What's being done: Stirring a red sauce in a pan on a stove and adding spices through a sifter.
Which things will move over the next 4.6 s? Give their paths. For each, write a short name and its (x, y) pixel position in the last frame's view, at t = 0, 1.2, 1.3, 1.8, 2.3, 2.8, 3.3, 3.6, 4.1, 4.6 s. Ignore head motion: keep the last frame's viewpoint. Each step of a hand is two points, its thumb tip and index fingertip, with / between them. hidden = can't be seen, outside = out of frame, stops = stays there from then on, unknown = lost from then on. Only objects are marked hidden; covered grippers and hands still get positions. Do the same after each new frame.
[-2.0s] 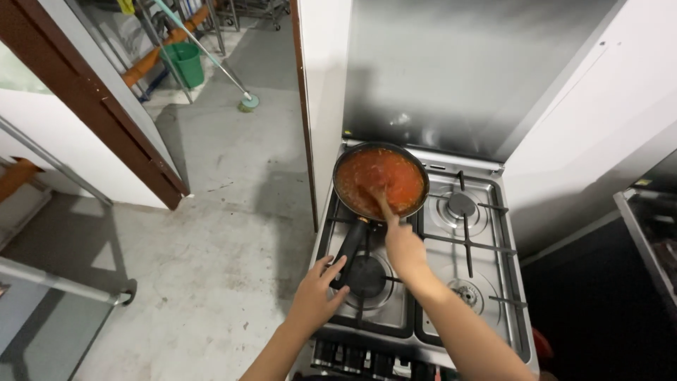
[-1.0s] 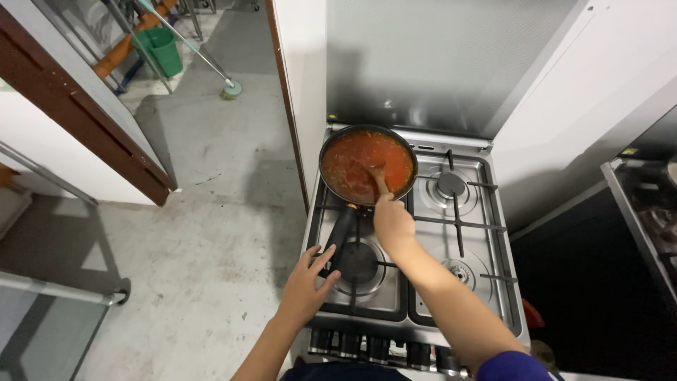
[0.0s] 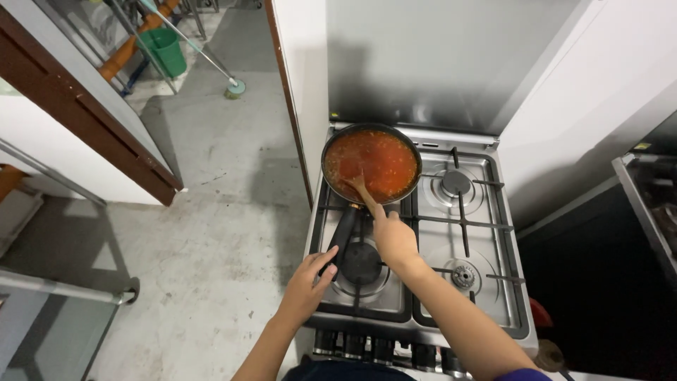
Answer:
wooden spoon: (367, 198) (417, 168) (416, 169) (389, 184) (384, 181) (412, 160) (415, 138) (424, 142) (438, 167) (409, 194)
right hand: (380, 225)/(383, 207) (433, 197)/(426, 176) (430, 196)/(423, 175) (404, 201)/(403, 186) (403, 204)/(403, 188) (433, 181)/(431, 164) (445, 145)/(437, 139) (444, 140)/(444, 139) (474, 167)/(468, 161) (439, 207)/(434, 198)

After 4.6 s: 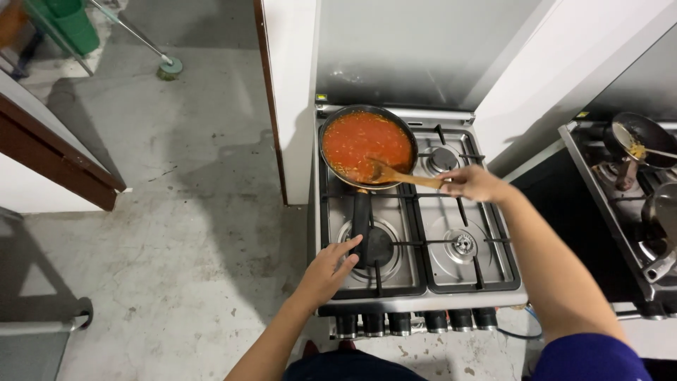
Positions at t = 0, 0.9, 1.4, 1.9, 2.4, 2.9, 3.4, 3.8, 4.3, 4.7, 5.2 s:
wooden spoon: (413, 180) (396, 170) (412, 155) (417, 159) (386, 171) (392, 176) (419, 170) (401, 182) (393, 172) (401, 171) (393, 178)
left hand: (355, 258)/(360, 237) (354, 260)/(358, 240) (354, 259)/(357, 239) (354, 261)/(358, 240) (354, 261)/(357, 240) (354, 263)/(356, 241) (355, 260)/(357, 238) (354, 259)/(356, 237) (356, 256)/(356, 239) (356, 265)/(353, 242) (350, 261)/(347, 253)
right hand: (444, 191)/(436, 182) (415, 201)/(417, 190) (434, 189)/(436, 170) (433, 186)/(433, 170) (402, 190)/(405, 181) (411, 199)/(412, 189) (431, 196)/(437, 183) (414, 202)/(418, 193) (411, 199)/(414, 189) (415, 196)/(420, 185) (405, 197)/(409, 190)

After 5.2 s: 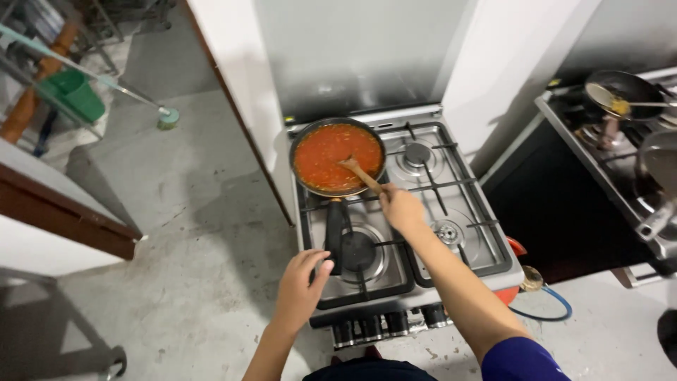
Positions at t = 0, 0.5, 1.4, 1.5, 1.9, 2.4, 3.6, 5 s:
left hand: (328, 262)/(326, 255) (347, 268)/(337, 260) outside outside outside outside outside outside
right hand: (381, 193)/(385, 186) (369, 253)/(374, 261) outside outside outside outside outside outside

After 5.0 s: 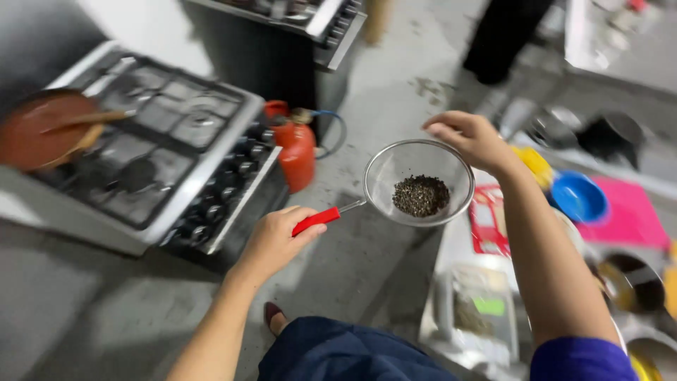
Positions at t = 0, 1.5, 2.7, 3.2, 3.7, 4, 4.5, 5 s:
red-handled mesh sieve with spices: (413, 185) outside outside outside outside outside outside (2, 90)
left hand: (323, 227)/(317, 215) (74, 229)/(76, 225) (64, 258)/(75, 255) stops
right hand: (438, 127)/(430, 127) (41, 94)/(47, 105) (32, 83)/(49, 98) (24, 85)/(39, 98) (25, 85)/(41, 98) (25, 84)/(46, 99) (37, 91)/(60, 106) (56, 92)/(75, 106)

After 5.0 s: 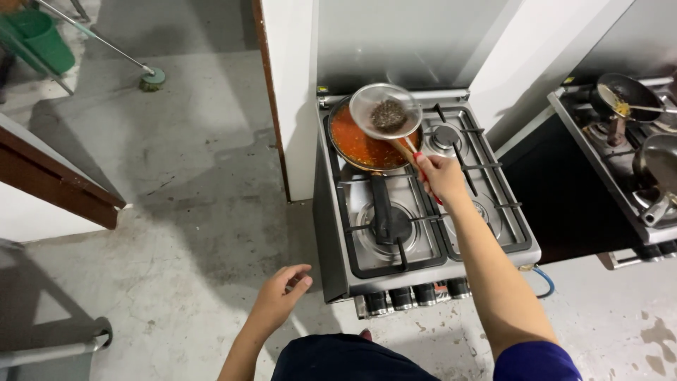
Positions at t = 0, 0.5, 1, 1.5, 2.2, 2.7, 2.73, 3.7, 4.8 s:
red-handled mesh sieve with spices: (387, 114) (384, 108) (382, 102) (385, 100) (388, 101) (390, 99) (387, 102) (387, 109) (370, 96)
left hand: (309, 278)/(309, 270) (308, 279)/(308, 271) (307, 277)/(307, 270) (307, 278)/(307, 269) (307, 277)/(307, 271) (319, 266)/(319, 257) (323, 262)/(323, 252) (371, 171)/(377, 171) (346, 161)/(354, 162)
right hand: (421, 154)/(417, 169) (413, 150)/(410, 165) (406, 146)/(401, 156) (405, 147)/(400, 155) (407, 146)/(401, 158) (405, 149)/(400, 161) (404, 150)/(399, 161) (445, 119)/(450, 112) (415, 181)/(428, 168)

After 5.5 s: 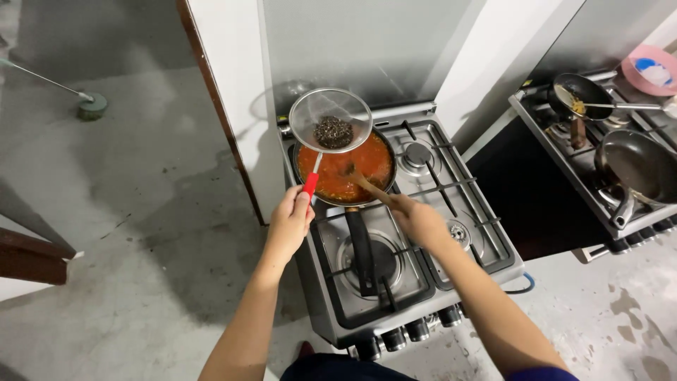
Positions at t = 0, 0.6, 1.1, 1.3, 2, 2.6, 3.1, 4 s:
wooden spoon: (373, 189) (383, 183) (389, 189) (387, 188) (361, 201) stops
red-handled mesh sieve with spices: (329, 125) (331, 123) (338, 132) (340, 138) (354, 130) (356, 127) (353, 137) (359, 135)
left hand: (305, 194)/(312, 192) (306, 195)/(314, 193) (312, 199)/(316, 197) (319, 207)/(323, 206) (329, 252)/(334, 248) (292, 280)/(302, 279) stops
right hand: (395, 213)/(395, 196) (400, 209)/(401, 192) (397, 205)/(398, 189) (391, 199)/(395, 187) (382, 186)/(372, 199) (385, 183)/(379, 199) (387, 186)/(383, 204) (385, 190)/(380, 208)

